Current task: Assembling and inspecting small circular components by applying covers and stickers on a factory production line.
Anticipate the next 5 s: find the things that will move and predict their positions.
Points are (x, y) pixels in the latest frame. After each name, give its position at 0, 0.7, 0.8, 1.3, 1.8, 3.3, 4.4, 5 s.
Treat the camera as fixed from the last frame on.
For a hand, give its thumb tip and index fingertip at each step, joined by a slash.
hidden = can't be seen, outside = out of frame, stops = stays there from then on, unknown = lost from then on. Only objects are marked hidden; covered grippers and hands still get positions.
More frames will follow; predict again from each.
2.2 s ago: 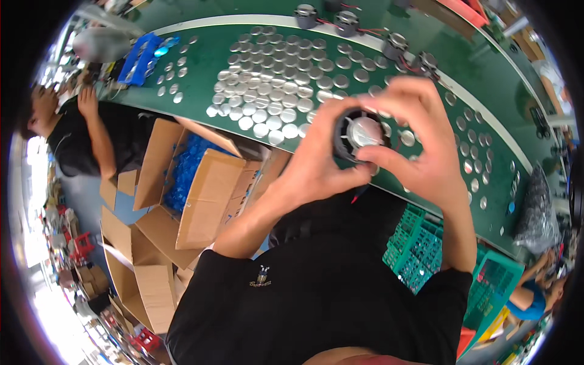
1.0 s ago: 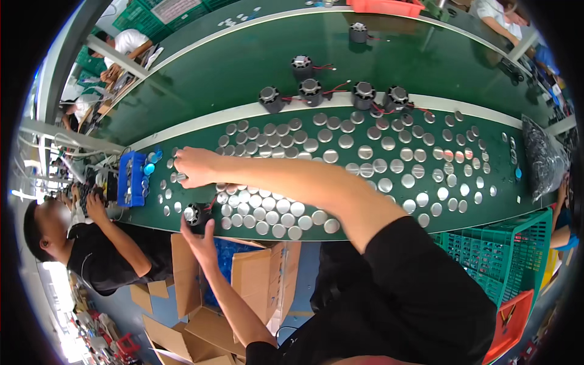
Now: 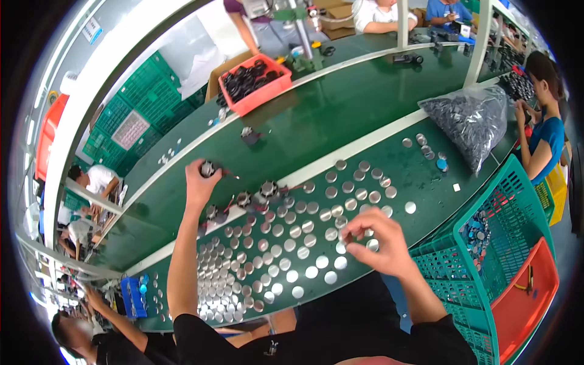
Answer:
black cylindrical fan motor with wires: (209, 171) (281, 243) (286, 245) (291, 246) (295, 245) (328, 71) hidden hidden
black cylindrical fan motor with wires: (245, 201) (245, 201) (245, 201) (245, 201) (245, 201) (244, 257) (249, 313) (220, 339)
round silver metal cap: (349, 238) (278, 255) (281, 257) (287, 254) (292, 251) (326, 69) hidden hidden
left hand: (217, 173)/(205, 163) (294, 263)/(274, 224) (298, 267)/(279, 228) (301, 267)/(285, 228) (308, 267)/(289, 230) (259, 261)/(242, 239) (249, 324)/(220, 308) (219, 346)/(196, 342)
right hand: (350, 246)/(351, 229) (295, 262)/(278, 244) (299, 264)/(285, 247) (294, 267)/(294, 244) (294, 266)/(301, 242) (322, 76)/(335, 69) (206, 280)/(201, 277) (177, 317)/(173, 311)

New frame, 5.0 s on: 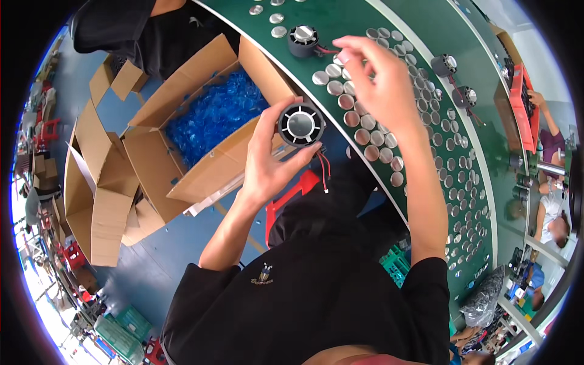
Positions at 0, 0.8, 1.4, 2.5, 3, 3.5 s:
black cylindrical fan motor with wires: (303, 41) (481, 184) (528, 187) hidden hidden hidden
black cylindrical fan motor with wires: (300, 125) (445, 140) (522, 142) hidden hidden hidden
black cylindrical fan motor with wires: (513, 162) (513, 162) (513, 162) (311, 124) (294, 147) (439, 181)
round silver metal cap: hidden hidden hidden (325, 75) (296, 48) (460, 198)
left hand: (316, 148)/(294, 100) (429, 151)/(449, 123) (522, 149)/(526, 143) (339, 142)/(313, 98) (318, 166)/(293, 130) (456, 227)/(490, 195)
right hand: (342, 57)/(339, 43) (471, 190)/(480, 170) (524, 180)/(531, 184) (353, 68)/(360, 37) (299, 51)/(307, 42) (477, 239)/(498, 224)

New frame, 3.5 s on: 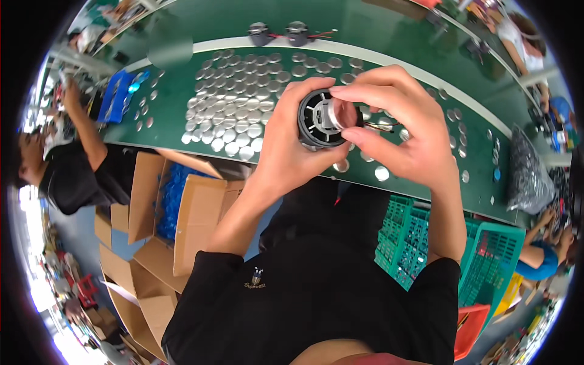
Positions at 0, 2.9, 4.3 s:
black cylindrical fan motor with wires: (324, 119) (445, 42) hidden
round silver metal cap: (341, 113) (447, 39) hidden
left hand: (345, 144)/(327, 81) outside (383, 100)/(389, 80)
right hand: (353, 133)/(341, 94) (469, 158)/(470, 160) (393, 111)/(407, 99)

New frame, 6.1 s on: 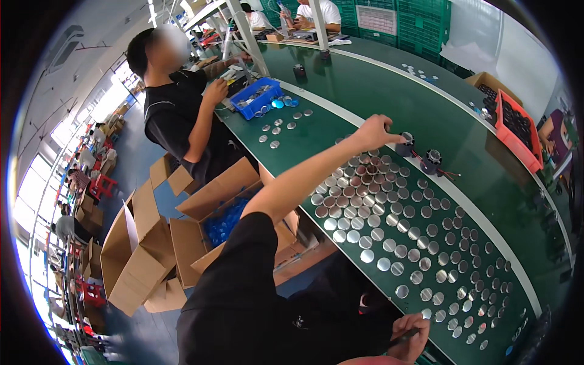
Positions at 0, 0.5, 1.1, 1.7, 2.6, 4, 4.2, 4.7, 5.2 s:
black cylindrical fan motor with wires: (404, 144) (419, 146) (404, 297) (408, 314) (412, 317) (407, 322) stops
black plastic ring cover: (403, 338) (407, 346) (436, 311) (438, 322) (429, 320) (417, 325) (417, 324) (418, 325) (412, 328)
left hand: (403, 143)/(389, 123) (417, 155)/(414, 135) (392, 306)/(416, 274) (396, 327)/(421, 297) (405, 324)/(432, 301) (402, 336)/(432, 305) stops
right hand: (415, 337)/(414, 324) (419, 343)/(416, 335) (446, 319)/(454, 308) (447, 332)/(452, 318) (408, 327)/(422, 326) (395, 338)/(438, 322) (394, 339)/(435, 322) stops

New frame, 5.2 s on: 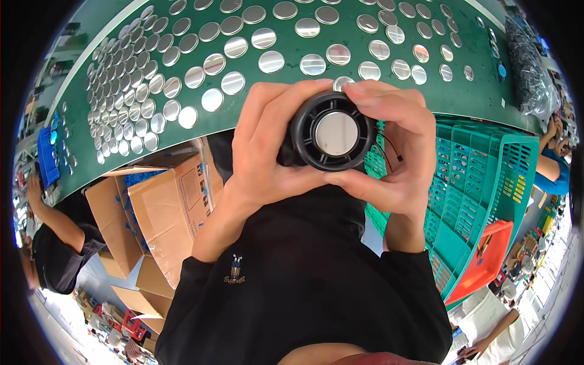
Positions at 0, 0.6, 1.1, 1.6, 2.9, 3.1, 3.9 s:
black cylindrical fan motor with wires: (327, 132) (312, 113) hidden hidden hidden hidden hidden
black plastic ring cover: (334, 131) (322, 109) hidden hidden hidden hidden hidden
black plastic ring cover: hidden hidden (202, 4) outside (244, 55) (195, 46) (330, 51)
left hand: (345, 153)/(329, 77) (345, 137)/(311, 51) (264, 9)/outside outside (178, 17)/outside (155, 28)/outside outside
right hand: (330, 167)/(360, 98) (333, 145)/(347, 46) unknown

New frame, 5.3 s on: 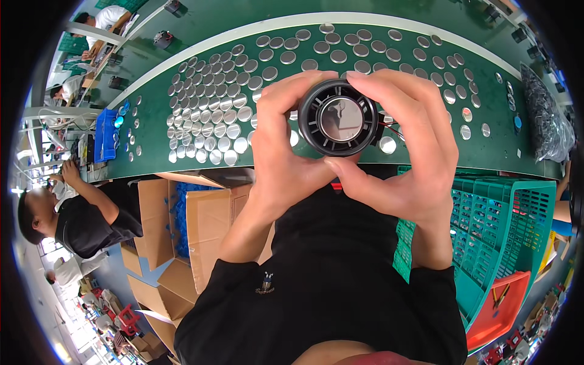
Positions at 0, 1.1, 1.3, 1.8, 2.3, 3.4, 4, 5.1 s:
black cylindrical fan motor with wires: (339, 119) (340, 115) (350, 85) outside outside hidden hidden hidden
black plastic ring cover: (338, 119) (336, 117) (343, 87) outside hidden hidden hidden hidden
metal cap with blue film: (517, 122) (517, 122) (517, 122) (517, 122) (514, 118) (395, 146) (388, 156) (403, 85)
left hand: (360, 141)/(313, 79) (360, 138)/(319, 77) (369, 115)/(332, 56) outside outside (381, 167)/(394, 156) (371, 165)/(383, 151) (153, 187)/(151, 183)
right hand: (351, 146)/(361, 78) (339, 148)/(359, 82) (361, 143)/(407, 61) (485, 146)/(488, 145) (509, 123)/(518, 123) (406, 159)/(400, 161) (385, 173)/(389, 159) (412, 83)/(414, 94)

